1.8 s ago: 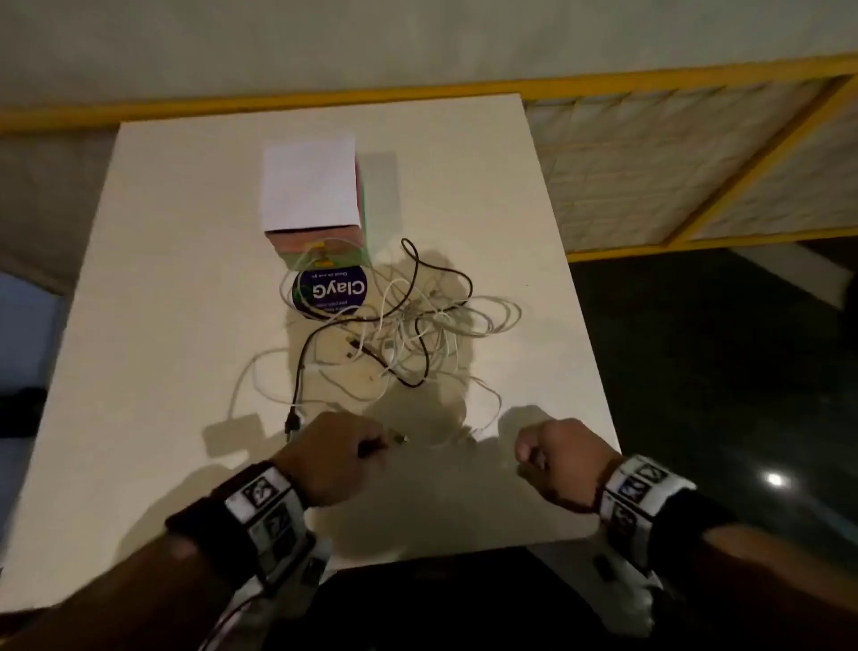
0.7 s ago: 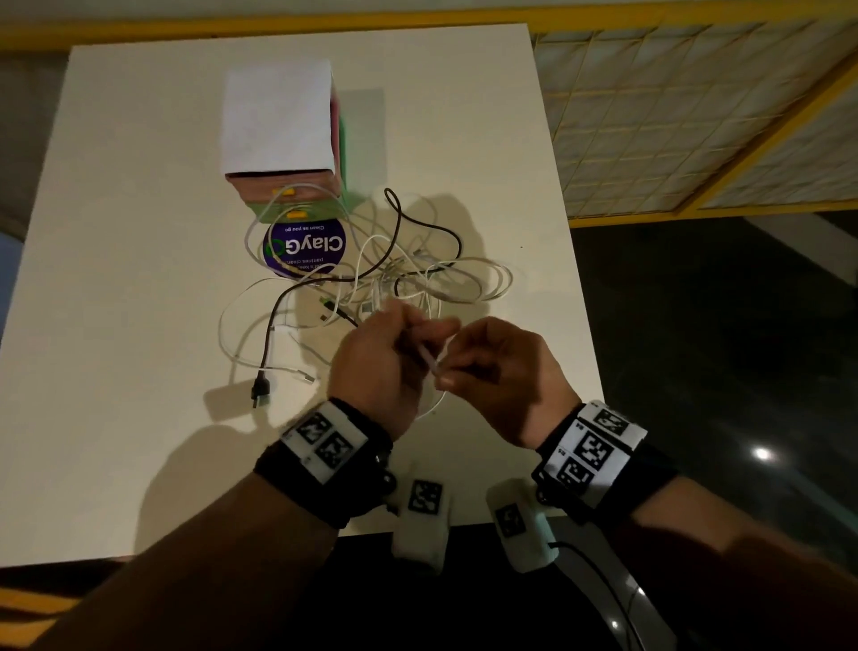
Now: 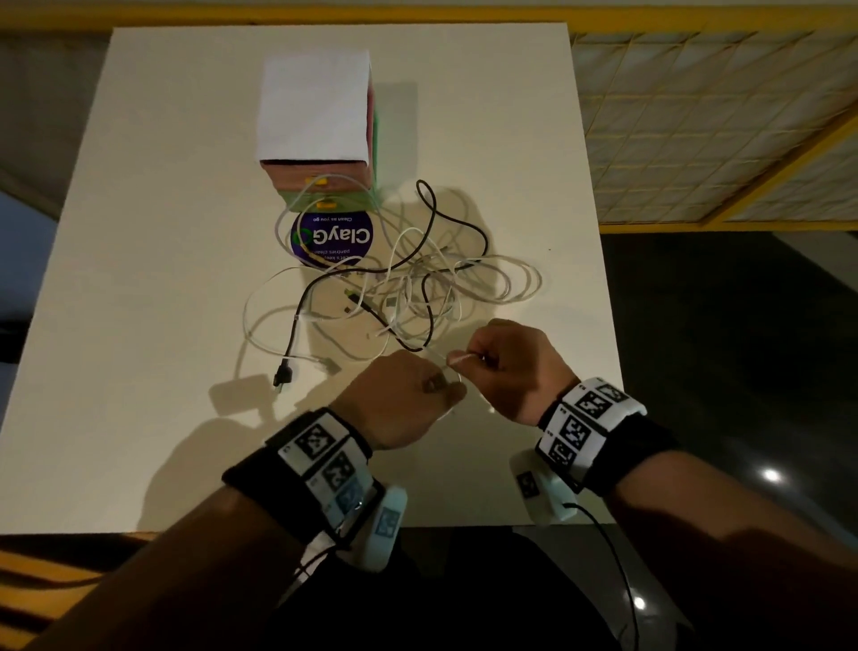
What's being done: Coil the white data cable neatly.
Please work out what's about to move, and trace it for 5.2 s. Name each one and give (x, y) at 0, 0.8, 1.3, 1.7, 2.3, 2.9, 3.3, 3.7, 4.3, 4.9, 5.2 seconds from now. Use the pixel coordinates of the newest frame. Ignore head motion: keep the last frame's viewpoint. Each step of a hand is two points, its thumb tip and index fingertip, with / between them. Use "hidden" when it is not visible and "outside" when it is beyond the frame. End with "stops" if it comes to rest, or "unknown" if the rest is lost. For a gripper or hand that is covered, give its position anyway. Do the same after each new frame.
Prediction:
white data cable: (456, 365) (467, 307) (636, 307) (659, 296) (557, 381) (432, 366) (458, 364) (468, 363) (507, 356) (539, 345) (601, 387)
left hand: (461, 382)/(440, 414) (406, 248)/(429, 268) (598, 259)/(591, 309) (683, 302)/(670, 334) (521, 301)/(517, 340) (384, 391)/(363, 406) (438, 341)/(421, 363) (459, 318)/(464, 336) (510, 316)/(513, 353) (517, 280)/(527, 304) (610, 293)/(568, 340)
right hand: (450, 354)/(480, 375) (490, 331)/(480, 350) (685, 326)/(673, 331) (640, 392)/(669, 313) (573, 411)/(575, 403) (403, 425)/(413, 424) (470, 375)/(470, 381) (472, 376)/(475, 382) (511, 353)/(493, 362) (571, 342)/(565, 371) (639, 367)/(634, 352)

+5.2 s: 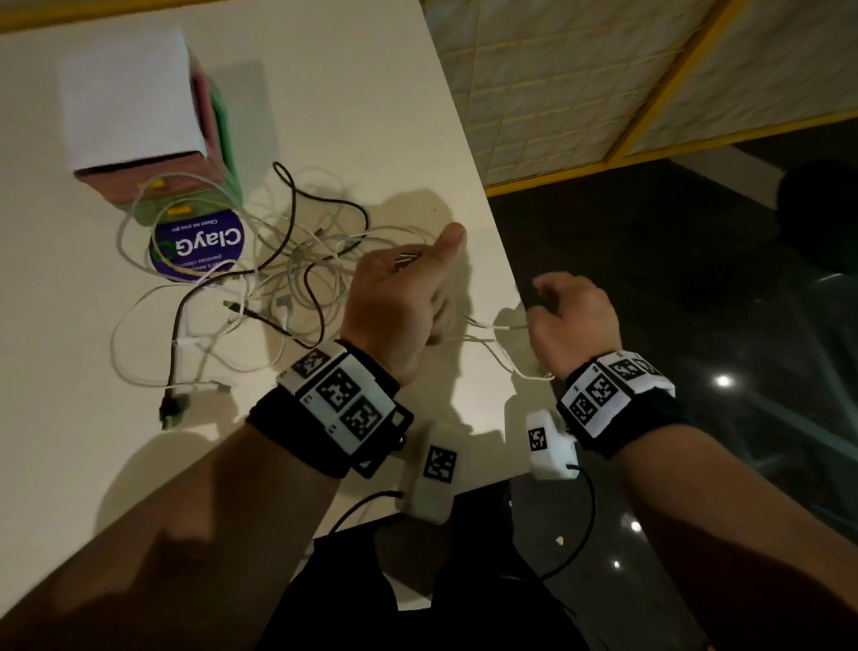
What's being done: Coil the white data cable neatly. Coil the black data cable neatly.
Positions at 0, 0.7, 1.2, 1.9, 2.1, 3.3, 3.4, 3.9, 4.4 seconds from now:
white data cable: (489, 336) (493, 329) (523, 332) (542, 349) (534, 346) (371, 386) (350, 394) (366, 380) (362, 372)
left hand: (456, 235)/(421, 293) (452, 264)/(412, 314) (468, 279)/(423, 326) (528, 277)/(483, 320) (516, 273)/(471, 320) (334, 356)/(312, 374) (310, 367)/(287, 390) (298, 339)/(321, 343) (316, 328)/(317, 334)
right hand: (532, 308)/(528, 293) (493, 309)/(491, 329) (565, 320)/(560, 339) (500, 377)/(498, 332) (517, 345)/(525, 364) (350, 343)/(384, 375) (327, 342)/(365, 362) (305, 295)/(313, 327) (334, 314)/(359, 314)

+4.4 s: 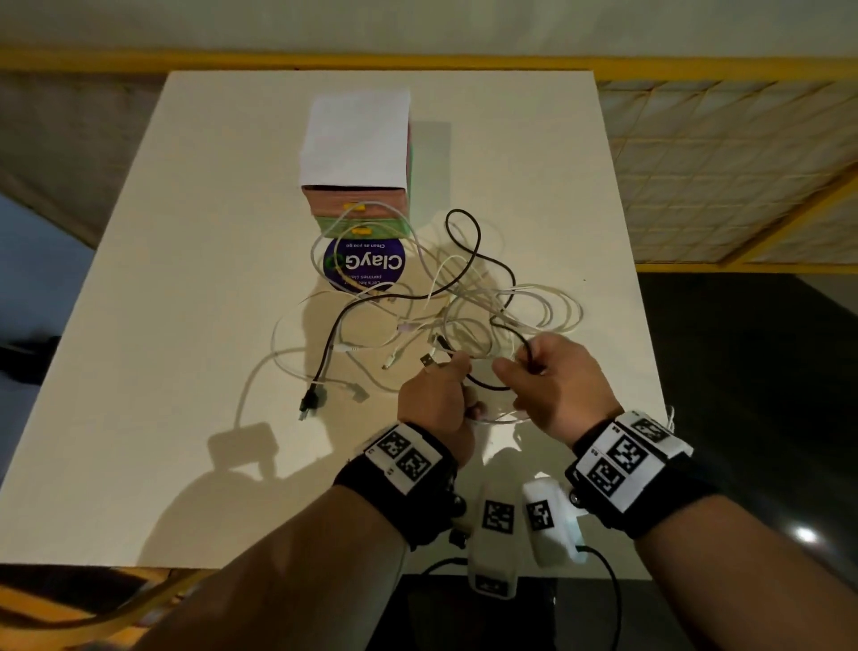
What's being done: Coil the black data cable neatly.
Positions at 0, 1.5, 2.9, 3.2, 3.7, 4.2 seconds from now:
white data cable: (499, 419) (520, 426) (489, 391) (486, 386) (485, 373) (479, 366)
black data cable: (463, 279) (458, 292) (423, 286) (434, 272) (455, 261) (461, 227)
left hand: (462, 364)/(465, 370) (511, 351)/(512, 388) (476, 276)/(489, 295) (455, 268)/(474, 283) (462, 260)/(465, 260) (474, 279)/(475, 275)
right hand: (495, 357)/(514, 363) (510, 351)/(500, 350) (502, 322)/(476, 323) (493, 323)/(470, 327) (496, 308)/(482, 306) (478, 302)/(468, 302)

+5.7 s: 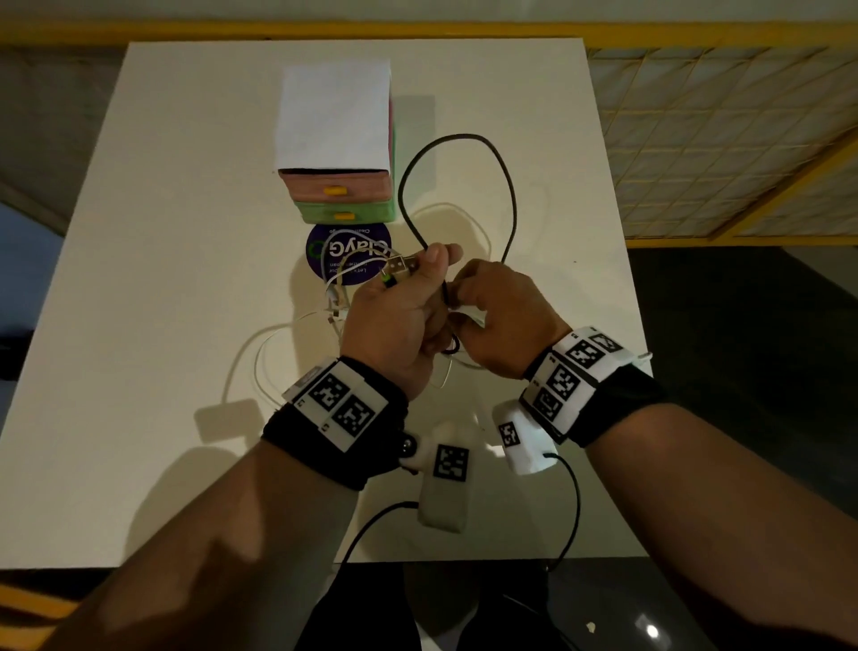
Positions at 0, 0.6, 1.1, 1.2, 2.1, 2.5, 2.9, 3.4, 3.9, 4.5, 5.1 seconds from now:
white data cable: (466, 362) (460, 365) (461, 363) (457, 364) (463, 365) (464, 363) (465, 362) (557, 371) (698, 364) (666, 307) (616, 325)
black data cable: (456, 188) (459, 193) (433, 260) (425, 265) (436, 262) (438, 235) (439, 235) (523, 194) (629, 223) (625, 279) (621, 323)
left hand: (435, 251)/(461, 259) (440, 252)/(447, 259) (411, 257)/(419, 260) (404, 251)/(413, 254) (412, 251)/(429, 255) (416, 247)/(434, 250) (421, 251)/(436, 254) (538, 263)/(528, 294) (663, 352)/(618, 380) (584, 388)/(554, 395) (616, 356)/(591, 375)
right hand: (447, 313)/(436, 314) (452, 286)/(447, 289) (452, 303)/(446, 289) (462, 315)/(461, 291) (453, 310)/(442, 307) (465, 312)/(441, 317) (459, 278)/(452, 277) (592, 279)/(570, 263) (665, 377)/(711, 322) (533, 351)/(520, 335) (562, 335)/(610, 266)

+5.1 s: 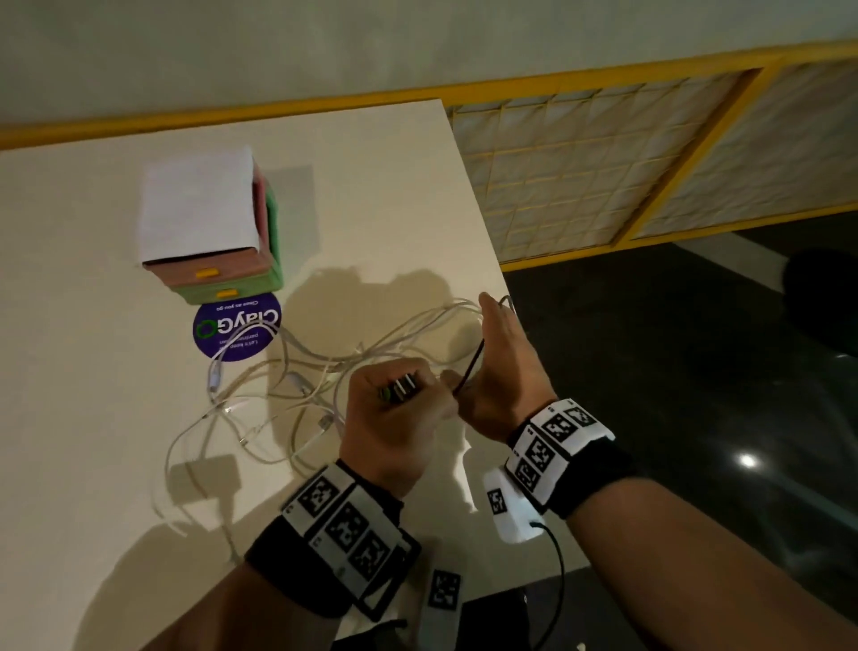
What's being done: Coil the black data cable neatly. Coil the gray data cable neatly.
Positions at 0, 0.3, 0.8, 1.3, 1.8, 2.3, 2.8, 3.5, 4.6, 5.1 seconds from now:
white data cable: (445, 369) (524, 387) (559, 369) (509, 424) (427, 361) (468, 460) (390, 466) (355, 460) (523, 445) (409, 444)
black data cable: (472, 360) (523, 399) (557, 373) (511, 435) (429, 471) (353, 503) (390, 480) (357, 448) (377, 472) (398, 439)
gray data cable: (295, 369) (295, 369) (295, 369) (295, 369) (295, 369) (304, 385) (320, 371) (311, 365) (342, 360) (368, 349)
left hand: (452, 397)/(427, 422) (506, 374)/(484, 389) (575, 336)/(543, 364) (469, 360)/(443, 386) (433, 415)/(419, 403) (315, 451)/(284, 480) (314, 405)/(328, 427) (299, 374)/(318, 389) (371, 372)/(374, 389) (343, 367)/(328, 395)
right hand: (437, 376)/(471, 303) (521, 393)/(516, 384) (541, 369)/(543, 387) (486, 446)/(490, 394) (394, 447)/(365, 401) (326, 449)/(368, 460) (333, 353)/(334, 397) (341, 426)/(342, 436) (365, 439)/(335, 446) (399, 334)/(414, 361)

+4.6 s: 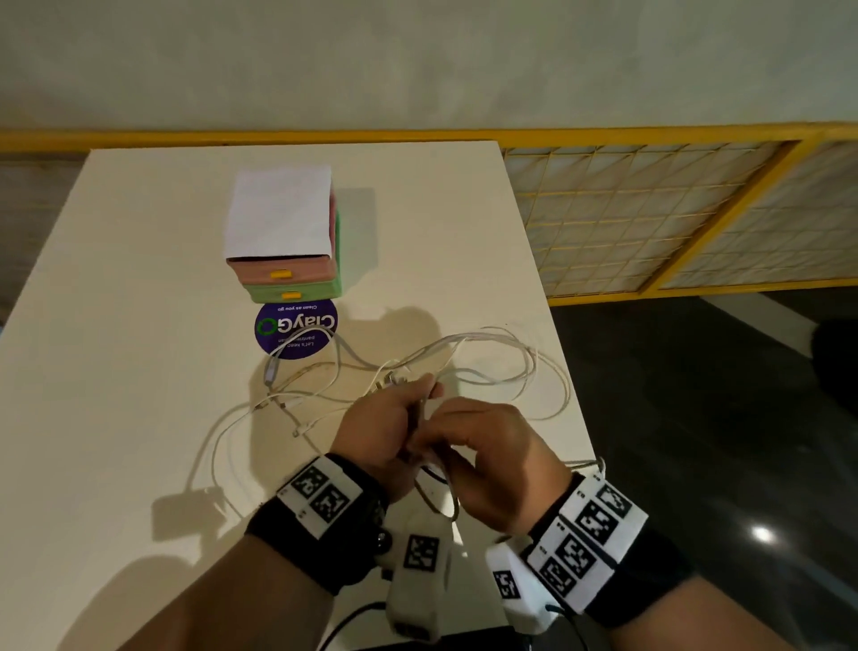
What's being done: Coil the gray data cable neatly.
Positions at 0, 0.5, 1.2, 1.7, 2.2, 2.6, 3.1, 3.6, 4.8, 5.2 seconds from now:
white data cable: (583, 466) (472, 452) (428, 458) (433, 436) (415, 447) (406, 453) (402, 459) (408, 458) (469, 412) (604, 431)
black data cable: (436, 477) (462, 445) (422, 439) (424, 442) (418, 443) (404, 424) (403, 436) (406, 449) (469, 404) (591, 423)
gray data cable: (395, 369) (419, 361) (402, 372) (403, 370) (399, 347) (385, 286) (453, 334) (411, 306) (438, 327) (532, 325)
left hand: (437, 380)/(438, 396) (414, 371)/(398, 396) (383, 343)/(404, 353) (338, 336)/(371, 347) (396, 336)/(401, 332) (411, 333)/(419, 324) (423, 356)/(416, 330) (392, 346)/(397, 342) (407, 280)/(428, 284) (587, 306)/(589, 304)
right hand: (432, 441)/(407, 443) (466, 347)/(475, 375) (421, 386)/(420, 401) (456, 374)/(453, 373) (421, 369)/(419, 376) (401, 373)/(398, 375) (404, 370)/(385, 370) (400, 366)/(378, 367) (503, 364)/(483, 367) (615, 368)/(591, 367)

